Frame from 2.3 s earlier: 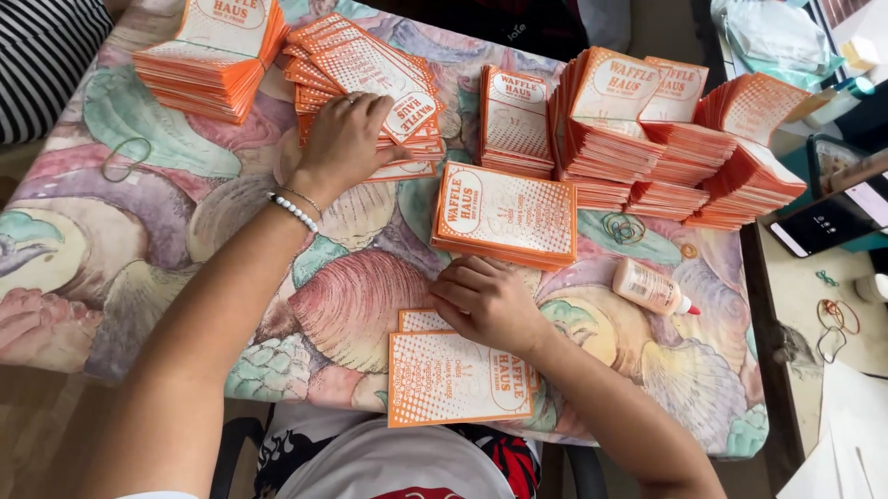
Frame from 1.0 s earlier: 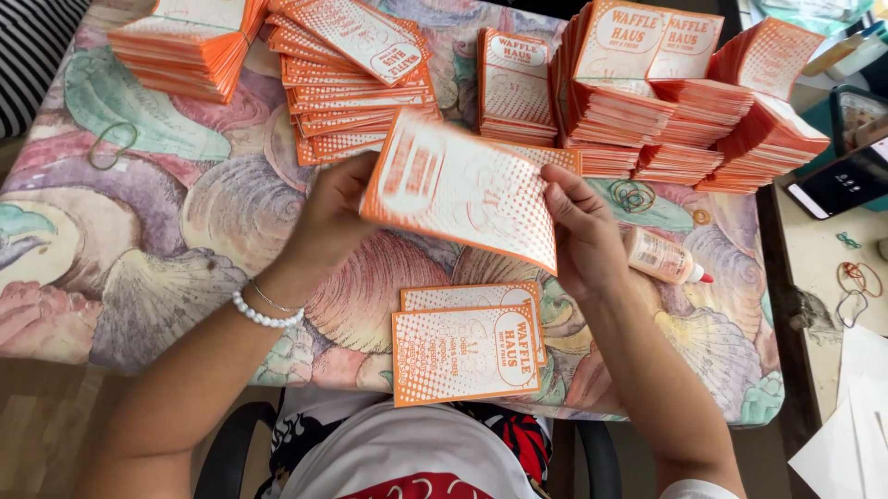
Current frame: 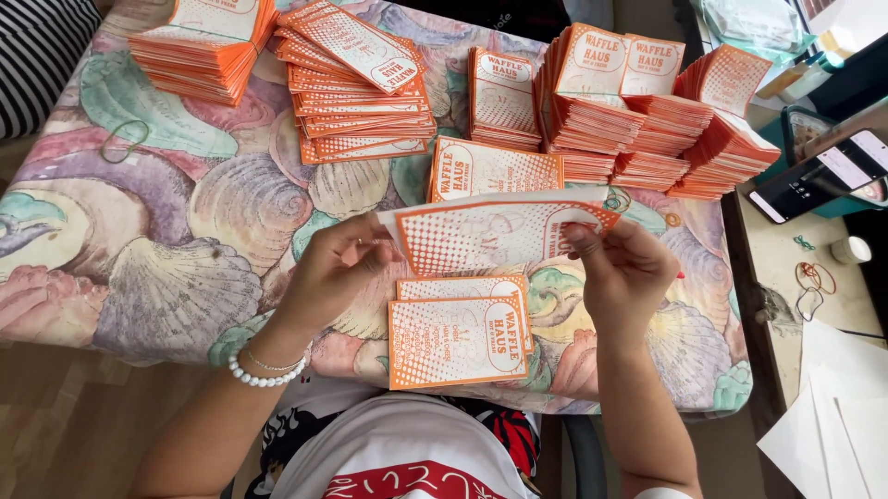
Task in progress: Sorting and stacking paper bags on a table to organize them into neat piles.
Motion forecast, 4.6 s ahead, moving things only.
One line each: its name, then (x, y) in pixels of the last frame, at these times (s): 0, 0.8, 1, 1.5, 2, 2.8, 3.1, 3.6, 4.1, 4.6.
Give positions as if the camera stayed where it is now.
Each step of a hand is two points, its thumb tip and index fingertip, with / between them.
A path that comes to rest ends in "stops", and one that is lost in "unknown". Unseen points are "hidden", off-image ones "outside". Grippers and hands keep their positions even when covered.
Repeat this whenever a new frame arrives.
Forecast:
orange and white Waffle Haus paper bags: (497, 233) (453, 279) (458, 281) (452, 301) (432, 284) (440, 291) (436, 289) (448, 395) (458, 350) (465, 311)
orange and white Waffle Haus paper bag: (457, 341) (457, 341) (457, 341) (457, 341) (457, 341) (457, 341) (457, 341) (457, 341) (462, 302) (461, 313)
left hand: (395, 258)/(408, 235) (374, 225)/(377, 249) (391, 232)/(400, 245) (389, 262)/(397, 268) (327, 251)/(337, 262) (369, 267)/(369, 282) (339, 264)/(342, 276) (377, 353)/(407, 343) (438, 419)/(443, 280) (433, 375)/(477, 254)
right hand: (571, 231)/(586, 222) (569, 350)/(567, 276) (519, 279)/(536, 265) (514, 293)/(527, 288) (549, 288)/(554, 286) (502, 273)/(514, 280) (537, 287)/(543, 300) (567, 323)/(540, 313) (469, 411)/(493, 308) (481, 368)/(496, 264)

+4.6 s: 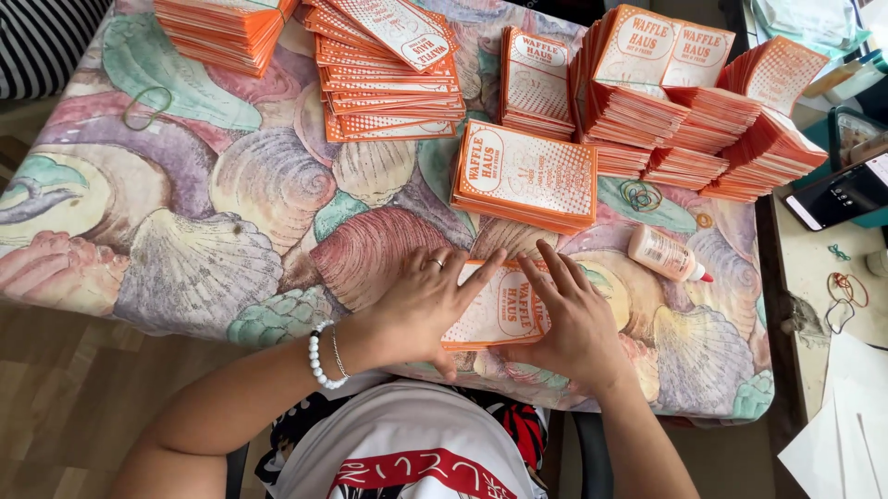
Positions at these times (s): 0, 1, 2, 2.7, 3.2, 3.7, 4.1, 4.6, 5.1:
orange and white Waffle Haus paper bags: (488, 305) (468, 292) (468, 292) hidden hidden hidden hidden hidden hidden
orange and white Waffle Haus paper bags: (395, 25) (435, 58) (556, 260) (498, 309) (481, 283) (468, 273) (446, 241) (430, 231) (466, 252)
orange and white Waffle Haus paper bag: (485, 306) (481, 328) hidden hidden hidden hidden hidden hidden hidden
left hand: (449, 365)/(501, 246) (392, 57)/(398, 55) (485, 368)/(451, 253) (444, 270)/(425, 290) (407, 245)/(405, 272) (387, 231)/(385, 263) (330, 199)/(334, 223) (336, 190)/(334, 218) (363, 214)/(364, 242)
right hand: (497, 362)/(519, 257) (535, 326)/(562, 249) (551, 273)/(563, 250) (557, 296)/(584, 281) (545, 273)/(555, 267) (530, 267)/(538, 268) (566, 262)/(576, 283) (593, 299)/(581, 237) (560, 269)/(573, 271)

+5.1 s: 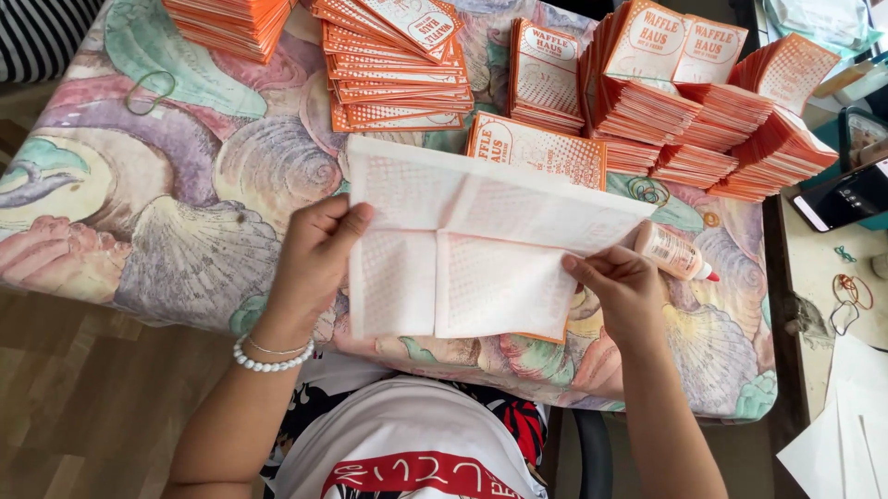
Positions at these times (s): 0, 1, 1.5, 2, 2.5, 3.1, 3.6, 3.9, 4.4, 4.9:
orange and white Waffle Haus paper bags: (472, 243) (492, 281) (486, 294) (484, 289) (484, 289) hidden hidden hidden hidden hidden
orange and white Waffle Haus paper bags: (408, 17) (408, 17) (414, 16) (524, 196) (497, 269) (515, 254) (475, 225) (342, 146) (498, 255) (382, 196)
left hand: (368, 201)/(368, 230) (414, 113)/(441, 102) (422, 37)/(417, 49) (488, 226)/(469, 217) (480, 204)/(478, 199) (447, 211)/(444, 193) (364, 172)/(367, 183) (272, 150)/(270, 167) (417, 212)/(415, 225) (292, 182)/(299, 189)
right hand: (565, 263)/(578, 265) (516, 350)/(536, 285) (506, 344)/(516, 297) (459, 297)/(580, 232) (533, 294)/(560, 253) (577, 236)/(593, 222) (588, 248)/(595, 236) (597, 279)/(555, 255) (543, 235)/(553, 253) (556, 281)/(531, 271)

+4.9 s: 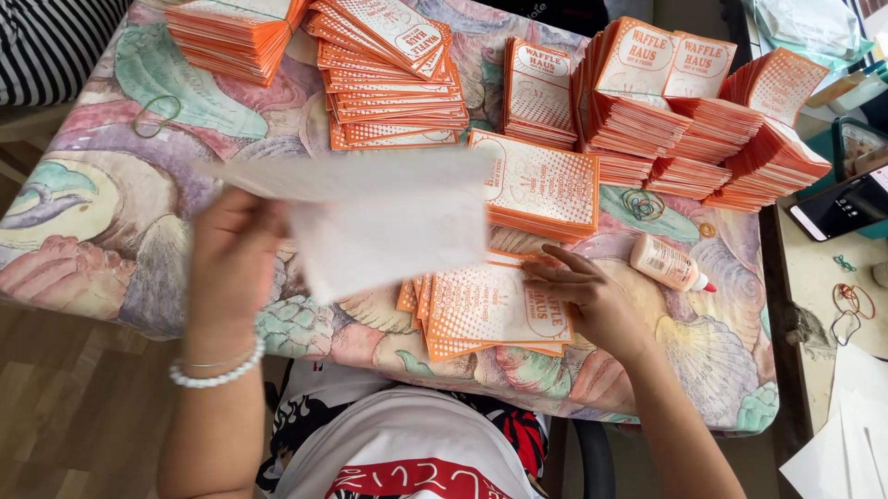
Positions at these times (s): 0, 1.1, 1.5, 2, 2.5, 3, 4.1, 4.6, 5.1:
orange and white Waffle Haus paper bags: (375, 215) (488, 314) (488, 314) (488, 314) (488, 314) (488, 314) (488, 314) (488, 314) hidden
orange and white Waffle Haus paper bags: (386, 25) (402, 40) (398, 49) (490, 181) (469, 204) (537, 174) (487, 249) (287, 150) (469, 269)
left hand: (289, 202)/(297, 208) (411, 71)/(409, 84) (408, 89)/(402, 93) (488, 190)/(482, 160) (485, 214)/(490, 143) (470, 144)/(474, 122) (425, 227)/(426, 212) (254, 174)/(240, 152) (413, 245)/(411, 233)
right hand: (552, 293)/(527, 284) (558, 289)/(556, 282) (549, 289)/(548, 281) (518, 192)/(524, 162) (541, 211)/(543, 198) (607, 162)/(614, 157) (568, 240)/(574, 236) (586, 288)/(556, 286) (562, 277)/(572, 236)

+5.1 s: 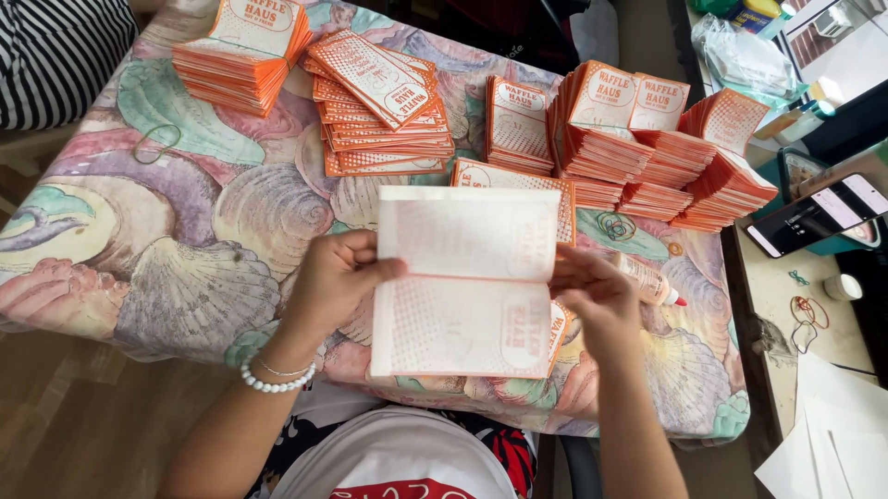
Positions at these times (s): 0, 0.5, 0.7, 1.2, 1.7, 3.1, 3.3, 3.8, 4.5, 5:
orange and white Waffle Haus paper bags: (465, 281) (449, 280) (345, 221) (470, 300) (473, 317) (473, 317) (473, 317) hidden hidden hidden
orange and white Waffle Haus paper bags: (370, 78) (370, 78) (370, 78) (370, 78) (364, 84) (448, 263) (454, 276) (477, 272) (482, 280) (441, 276)
left hand: (407, 264)/(404, 253) (361, 240)/(351, 236) (264, 200)/(259, 200) (389, 256)/(434, 264) (380, 119)/(380, 134) (446, 233)/(429, 233) (451, 242)/(435, 244) (421, 249)/(400, 175) (410, 253)/(417, 246) (322, 233)/(328, 216)
right hand: (546, 293)/(554, 255) (561, 280)/(569, 289) (560, 302)/(536, 296) (561, 329)/(561, 287) (563, 325)/(560, 297) (487, 266)/(480, 246) (497, 265)/(490, 244) (536, 251)/(545, 245) (541, 273)/(541, 255) (549, 276)/(540, 272)

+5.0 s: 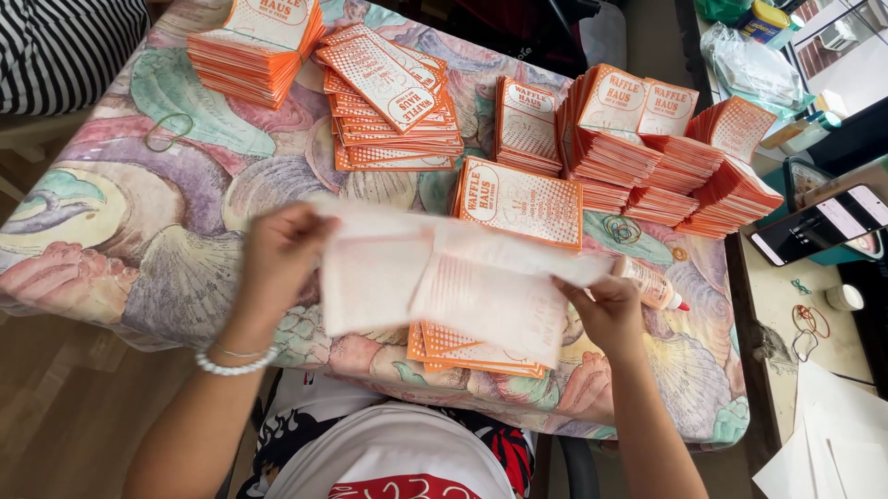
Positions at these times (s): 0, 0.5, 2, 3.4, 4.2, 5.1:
orange and white Waffle Haus paper bags: (451, 277) (456, 268) (507, 313) hidden hidden hidden
orange and white Waffle Haus paper bags: (377, 80) (377, 80) (377, 80) (379, 72) (463, 213) (500, 181)
left hand: (330, 230)/(337, 213) (383, 236)/(383, 230) (436, 288)/(463, 291) (410, 124)/(391, 143) (449, 216)/(453, 129) (435, 166)/(437, 156)
right hand: (555, 281)/(546, 276) (532, 288)/(547, 248) (475, 423)/(498, 395) (549, 346)/(577, 309) (536, 208)/(532, 189) (565, 201)/(571, 199)

